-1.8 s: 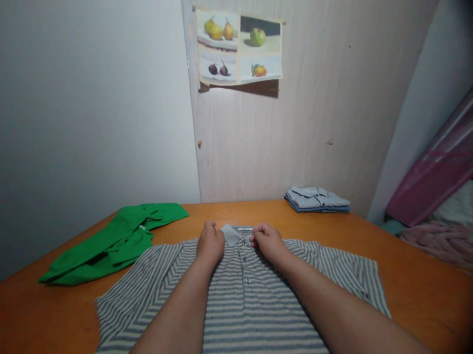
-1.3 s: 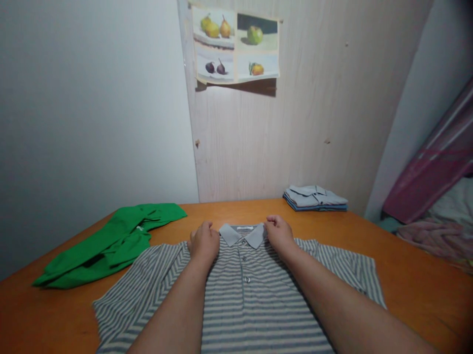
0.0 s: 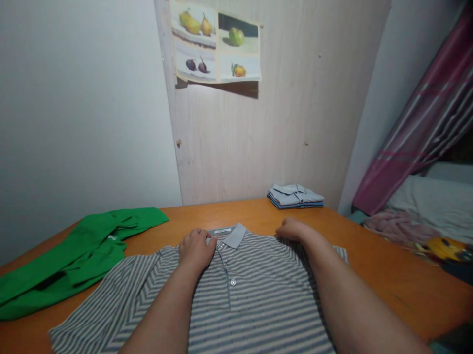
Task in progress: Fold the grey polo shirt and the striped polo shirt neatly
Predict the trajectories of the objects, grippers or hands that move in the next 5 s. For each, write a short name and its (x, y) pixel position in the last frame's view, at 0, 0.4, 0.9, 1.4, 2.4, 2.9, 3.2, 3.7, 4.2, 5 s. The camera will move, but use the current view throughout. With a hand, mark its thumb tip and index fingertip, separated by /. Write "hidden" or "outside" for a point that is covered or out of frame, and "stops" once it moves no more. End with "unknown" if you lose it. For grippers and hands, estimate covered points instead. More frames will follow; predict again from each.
left hand: (215, 237)/(210, 240) (213, 237)/(206, 240) (215, 238)/(209, 237) (214, 237)/(216, 237) (223, 249)/(222, 245) (217, 245)/(221, 244) (221, 253)/(226, 251) (222, 250)/(224, 247) (222, 250)/(224, 247) (228, 255)/(224, 249)
right hand: (279, 235)/(281, 233) (282, 230)/(284, 229) (265, 220)/(263, 223) (238, 244)/(236, 237) (231, 253)/(230, 243) (233, 262)/(239, 257) (237, 259)/(240, 257) (239, 252)/(231, 247) (234, 248)/(226, 245) (230, 255)/(228, 245)

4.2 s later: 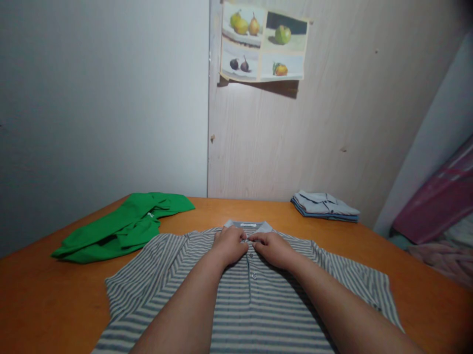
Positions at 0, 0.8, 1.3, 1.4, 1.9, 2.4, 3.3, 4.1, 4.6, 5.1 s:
grey striped polo shirt: (251, 295) (252, 297) (251, 297) (251, 297) (251, 298) (251, 301) (249, 295) (247, 291) (247, 288) (245, 286)
left hand: (243, 245)/(245, 242) (248, 251)/(244, 244) (244, 267)/(246, 247) (246, 270)/(247, 246) (248, 279)/(249, 248) (251, 277)/(248, 247) (249, 272)/(245, 246) (217, 230)/(220, 230) (212, 227)/(208, 232) (206, 224)/(208, 228)
right hand: (255, 246)/(247, 241) (250, 251)/(249, 241) (256, 259)/(247, 243) (257, 264)/(247, 243) (255, 270)/(245, 243) (254, 269)/(246, 242) (262, 254)/(251, 244) (260, 237)/(255, 238) (256, 240)/(254, 240) (256, 241)/(254, 240)

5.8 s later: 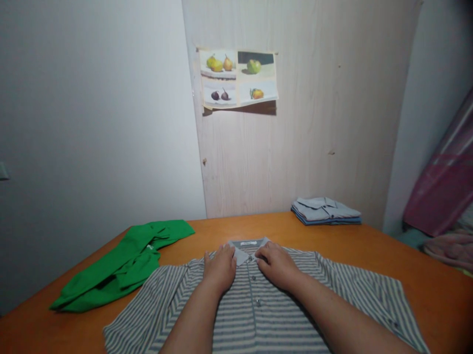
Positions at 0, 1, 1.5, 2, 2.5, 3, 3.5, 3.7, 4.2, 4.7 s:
grey striped polo shirt: (255, 311) (257, 313) (256, 315) (256, 315) (259, 318) (250, 321) (251, 323) (251, 324) (249, 330) (252, 326)
left hand: (232, 259)/(235, 251) (243, 262)/(241, 251) (256, 266)/(251, 252) (256, 266)/(251, 253) (258, 267)/(251, 252) (196, 261)/(198, 253) (155, 297)/(144, 300) (146, 293)/(147, 294) (90, 322)/(95, 308) (175, 285)/(178, 273)
right hand: (259, 261)/(257, 260) (263, 257)/(263, 247) stops

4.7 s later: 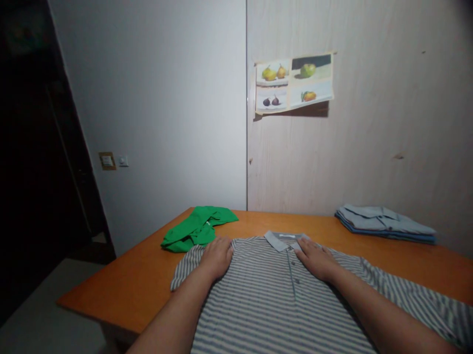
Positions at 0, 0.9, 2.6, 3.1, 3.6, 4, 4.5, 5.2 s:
grey striped polo shirt: (288, 300) (289, 296) (284, 288) (283, 291) (286, 291) (288, 290) (287, 292) (287, 295)
left hand: (229, 250)/(229, 243) (254, 252)/(243, 247) (271, 234)/(267, 233) (256, 224)/(251, 232) (240, 235)/(237, 238) (266, 234)/(263, 231) (292, 248)/(280, 238) (291, 248)/(280, 237)

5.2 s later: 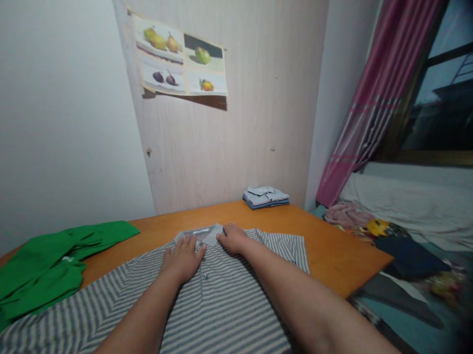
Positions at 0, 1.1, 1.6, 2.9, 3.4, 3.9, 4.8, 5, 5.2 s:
grey striped polo shirt: (203, 298) (210, 299) (208, 300) (210, 305) (210, 310) (210, 304) stops
left hand: (204, 247)/(196, 239) (204, 247)/(195, 238) (205, 247)/(196, 238) (208, 246)/(197, 238) (194, 239)/(189, 235) (202, 249)/(194, 240) (202, 249)/(195, 241) (202, 249)/(195, 243) (196, 249)/(192, 246)
right hand: (217, 235)/(223, 230) (282, 230)/(287, 232) (264, 225)/(267, 227) (213, 248)/(220, 235) (213, 248)/(221, 234) (215, 249)/(215, 236) (204, 270)/(215, 263) (204, 264)/(215, 262) (203, 262)/(214, 262)

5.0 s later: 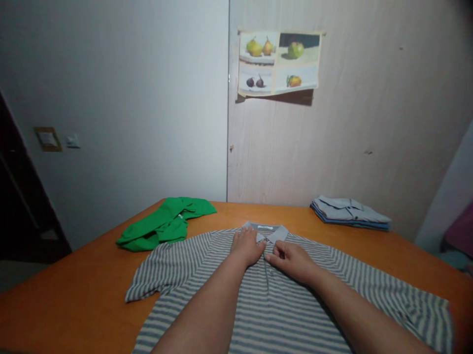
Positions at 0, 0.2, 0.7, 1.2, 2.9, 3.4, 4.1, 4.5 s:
grey striped polo shirt: (267, 295) (266, 294) (266, 312) (268, 328) (242, 313) (229, 314) (190, 320) (196, 317)
left hand: (266, 243)/(258, 234) (260, 240)/(256, 236) (241, 265)/(238, 259) (238, 276)/(234, 265) (292, 257)/(303, 272) (222, 282)/(222, 279) (148, 273)/(153, 272) (150, 272)/(156, 270)
right hand: (268, 257)/(278, 260) (268, 255)/(277, 259) (268, 257)/(274, 256) (292, 272)/(293, 266) (314, 316)/(311, 311) (301, 259)/(302, 262) unknown

